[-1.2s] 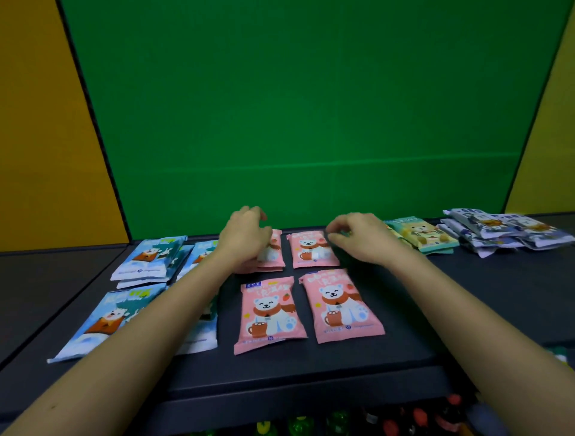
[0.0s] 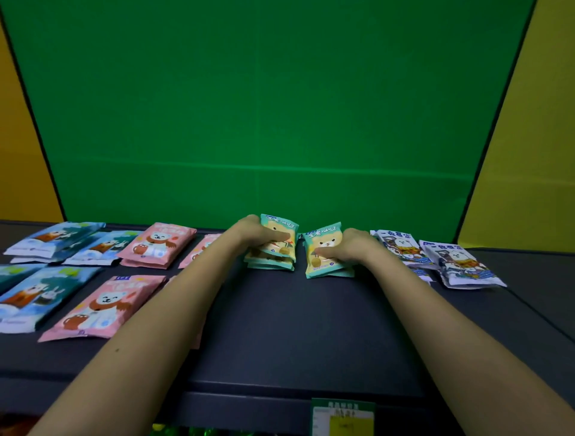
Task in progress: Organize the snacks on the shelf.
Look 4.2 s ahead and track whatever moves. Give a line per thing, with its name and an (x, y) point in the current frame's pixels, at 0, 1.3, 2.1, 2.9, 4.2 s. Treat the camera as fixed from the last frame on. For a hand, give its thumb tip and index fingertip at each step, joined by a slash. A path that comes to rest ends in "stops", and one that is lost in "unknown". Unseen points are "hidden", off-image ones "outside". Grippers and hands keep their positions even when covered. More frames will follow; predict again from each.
green and yellow snack packet: (279, 237) (270, 311) (275, 304) stops
green and yellow snack packet: (323, 250) (336, 315) (310, 316) stops
white cartoon snack packet: (402, 245) (402, 245) (402, 245) (400, 241) (409, 328)
white cartoon snack packet: (460, 263) (460, 263) (460, 263) (469, 257) (507, 339)
left hand: (290, 236)/(272, 238) (274, 293)/(244, 306) (408, 231)/(374, 236) (411, 237)/(400, 246) (387, 250)/(368, 255)
right hand: (314, 247)/(337, 249) (326, 301)/(363, 329) (455, 243)/(480, 252) (470, 237)/(501, 256) (429, 258)/(443, 272)

